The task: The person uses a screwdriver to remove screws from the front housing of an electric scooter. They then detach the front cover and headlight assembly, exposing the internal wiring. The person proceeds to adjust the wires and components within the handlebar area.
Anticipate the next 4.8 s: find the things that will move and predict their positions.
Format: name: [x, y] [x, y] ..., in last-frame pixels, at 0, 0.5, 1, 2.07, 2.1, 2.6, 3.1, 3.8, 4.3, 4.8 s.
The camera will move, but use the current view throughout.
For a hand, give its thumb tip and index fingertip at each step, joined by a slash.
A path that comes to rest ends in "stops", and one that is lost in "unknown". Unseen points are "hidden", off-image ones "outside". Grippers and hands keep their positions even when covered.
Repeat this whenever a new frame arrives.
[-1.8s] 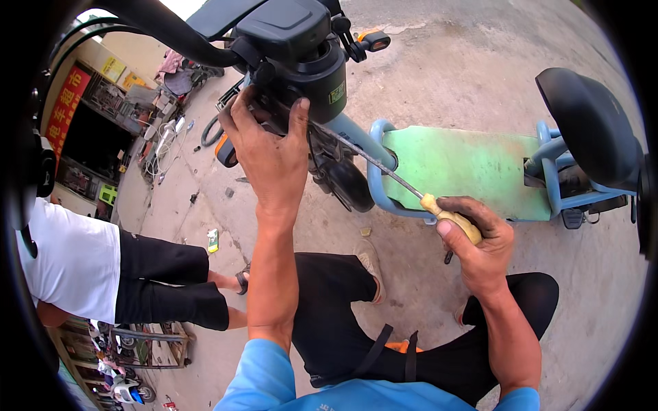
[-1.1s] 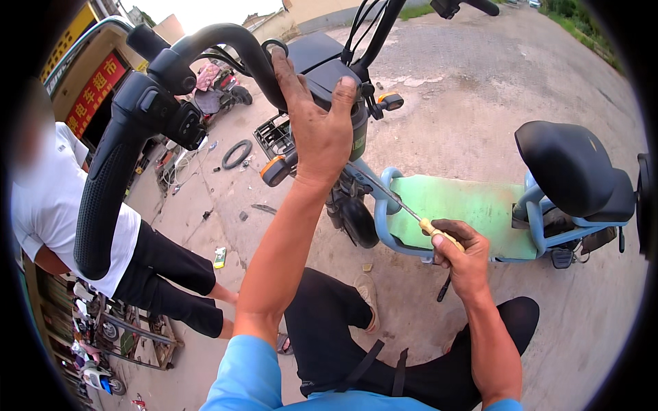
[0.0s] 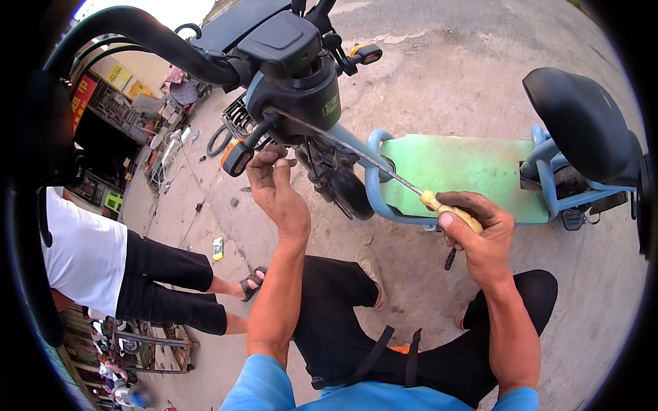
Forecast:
yellow-handled screwdriver: [385, 170] [377, 168] [363, 177] [365, 175] [364, 178] [366, 179] [360, 175] [373, 175] stops
left hand: [282, 160]/[277, 152] [281, 130]/[257, 116] [280, 114]/[257, 102] [288, 149]/[273, 132] [289, 152]/[276, 139] [303, 138]/[325, 138] [305, 134]/[324, 130] [305, 134]/[320, 130] [308, 132]/[323, 125] [296, 129]/[319, 123]
right hand: [443, 218]/[442, 201] [447, 227]/[449, 206] [435, 240]/[417, 222] [428, 248]/[420, 217] [425, 251]/[421, 218] [425, 247]/[413, 220] [418, 254]/[422, 207] [436, 250]/[433, 210] [437, 247]/[433, 213] [437, 255]/[433, 224]

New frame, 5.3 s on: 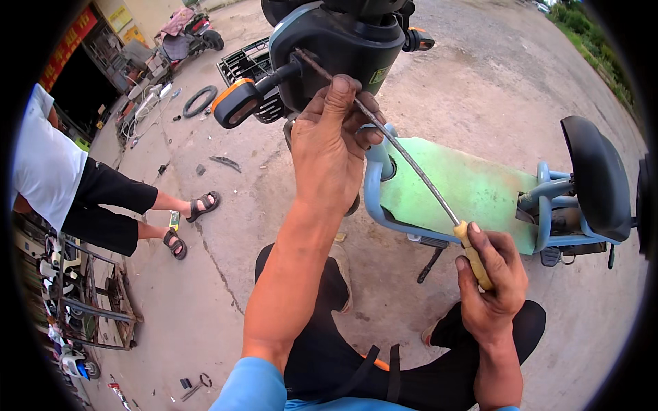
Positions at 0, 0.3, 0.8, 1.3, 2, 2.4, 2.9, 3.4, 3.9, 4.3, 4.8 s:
yellow-handled screwdriver: [407, 157] [407, 170] [402, 166] [423, 159] [463, 154] [478, 185] [500, 188] [488, 192] [438, 210] [402, 186] [382, 185]
small dark screw: hidden hidden hidden hidden hidden [421, 206] [433, 210] hidden hidden hidden [439, 182]
left hand: [334, 81]/[358, 83] [333, 79]/[356, 86] [324, 78]/[349, 75] [279, 98]/[303, 82] [416, 206]/[409, 205] [426, 178]/[421, 179] [431, 215]/[432, 204] [424, 181]/[430, 177] [394, 184]/[397, 186] [295, 117]/[296, 116] [305, 112]/[295, 107]
right hand: [463, 261]/[474, 225] [488, 275]/[453, 241] [459, 275]/[448, 233] [472, 267]/[483, 234] [511, 254]/[515, 226] [524, 264]/[525, 241] [534, 266]/[537, 242] [530, 269]/[529, 244] [496, 274]/[491, 252] [449, 237]/[444, 219] [429, 232]/[420, 219]

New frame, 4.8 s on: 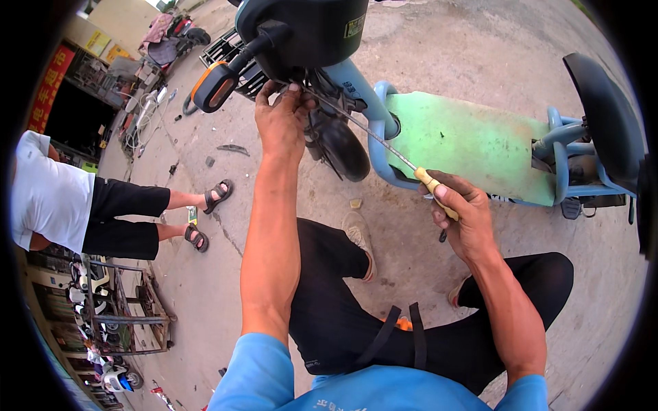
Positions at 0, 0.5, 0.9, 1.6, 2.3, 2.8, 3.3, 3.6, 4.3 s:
yellow-handled screwdriver: [382, 143] [386, 146] [386, 146] [385, 148] [385, 156] [384, 155] [380, 152] stops
left hand: [293, 83]/[283, 81] [299, 82]/[285, 72] [297, 82]/[285, 73] [297, 82]/[288, 78] [321, 94]/[322, 98] [318, 95]/[327, 99] [320, 90]/[330, 95] [320, 95]/[329, 98] [318, 94]/[325, 99]
right hand: [439, 187]/[428, 174] [441, 187]/[428, 176] [441, 187]/[427, 178] [428, 201]/[423, 167] [422, 203]/[423, 168] [439, 210]/[423, 185] [432, 221]/[414, 197] [433, 203]/[422, 186] [425, 209]/[425, 184]

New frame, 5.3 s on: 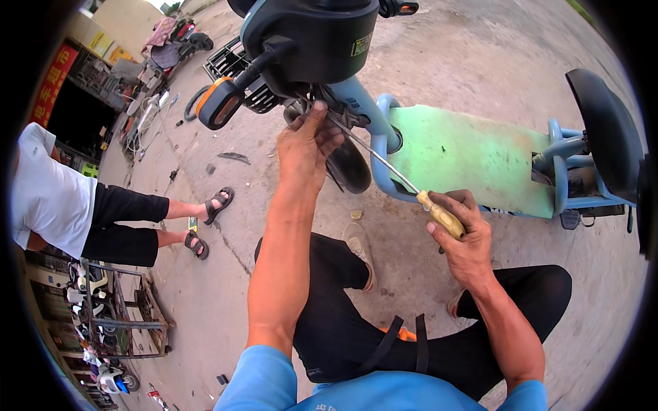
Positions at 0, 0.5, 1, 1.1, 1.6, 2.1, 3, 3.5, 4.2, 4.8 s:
yellow-handled screwdriver: [385, 163] [381, 166] [379, 165] [379, 165] [377, 169] [347, 177] [499, 107] [562, 117] [505, 92] [493, 93]
scooter handlebar with black front housing: [317, 44] [317, 44] [317, 44] [317, 44] [317, 44] [317, 44] [317, 44] [317, 44] [317, 44] [326, 28]
small dark screw: hidden hidden hidden hidden hidden hidden hidden [424, 147] [437, 151] [437, 151]
left hand: [319, 108]/[322, 113] [295, 108]/[305, 108] [287, 109]/[298, 102] [290, 109]/[301, 103] [284, 108]/[295, 103] [273, 112]/[300, 101] [427, 177]/[423, 173] [427, 155]/[421, 137] [442, 179]/[436, 166] [436, 55]/[387, 9]
right hand: [431, 226]/[432, 199] [427, 221]/[425, 204] [430, 224]/[430, 200] [431, 223]/[430, 196] [429, 228]/[426, 196] [433, 209]/[420, 181] [564, 200]/[562, 179] [576, 181]/[572, 156] [572, 171]/[563, 156] [555, 154]/[544, 141]

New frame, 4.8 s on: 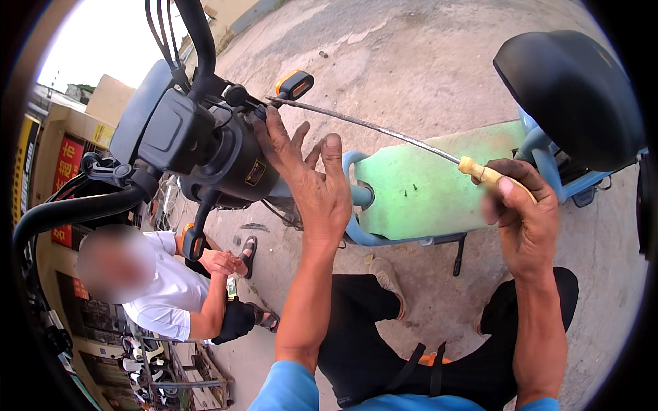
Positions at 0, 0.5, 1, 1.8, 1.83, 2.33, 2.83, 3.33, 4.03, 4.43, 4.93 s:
yellow-handled screwdriver: [411, 141] [402, 155] [387, 163] [364, 181] [364, 181] [349, 185] [369, 167] [388, 167] [373, 172] [377, 170] [372, 175]
scooter handlebar with black front housing: [234, 162] [249, 144] [245, 146] [244, 148] [244, 148] [246, 149] [247, 149] [246, 148] [241, 154] stops
black plastic ring hook: [252, 108] [243, 138] [225, 146] [226, 145] [226, 145] [228, 146] [230, 144] [228, 145] [214, 148] stops
left hand: [336, 134]/[277, 109] [278, 173]/[237, 158] [254, 179]/[226, 170] [255, 179]/[232, 172] [255, 179]/[232, 172] [254, 179]/[234, 172] [254, 176]/[235, 170] [245, 173]/[226, 170] [223, 163]/[207, 171] [220, 161]/[208, 173] [220, 160]/[210, 175]
right hand: [507, 178]/[492, 164] [483, 187]/[473, 173] [462, 189]/[450, 182] [446, 210]/[431, 214] [446, 212]/[430, 215] [422, 221]/[414, 224] [451, 189]/[435, 195] [452, 204]/[450, 187] [452, 192]/[425, 194] [434, 215]/[429, 181] [429, 219]/[420, 197]

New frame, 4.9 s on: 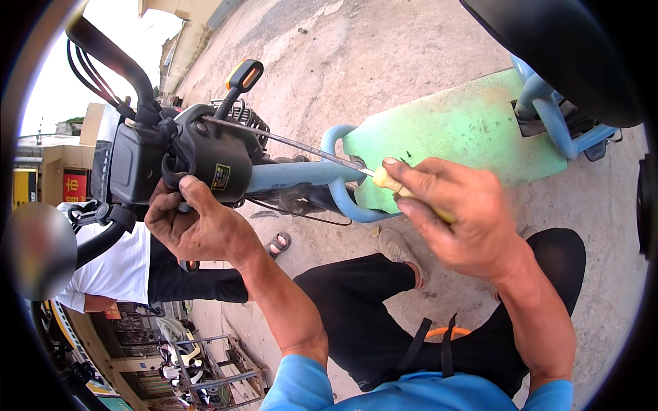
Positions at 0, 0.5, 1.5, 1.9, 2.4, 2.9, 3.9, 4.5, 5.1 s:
yellow-handled screwdriver: [334, 158] [327, 169] [333, 172] [328, 174] [325, 174] [320, 165] [317, 170] stops
black plastic ring hook: [177, 164] [178, 167] [179, 162] [177, 165] [191, 155] [135, 126] [129, 112] [129, 136] [154, 104]
left hand: [181, 178]/[176, 194] [184, 182]/[176, 200] [187, 180]/[178, 199] [186, 181]/[176, 199] [204, 171]/[191, 183] [136, 129]/[119, 115] [128, 114]/[110, 110] [166, 167]/[119, 162] [270, 168]/[281, 160]
right hand: [408, 198]/[395, 174] [407, 206]/[381, 193] [404, 213]/[386, 179] [404, 212]/[390, 172] [406, 217]/[385, 176] [408, 205]/[388, 183] [397, 215]/[386, 180] [398, 220]/[383, 189] [393, 227]/[379, 188]

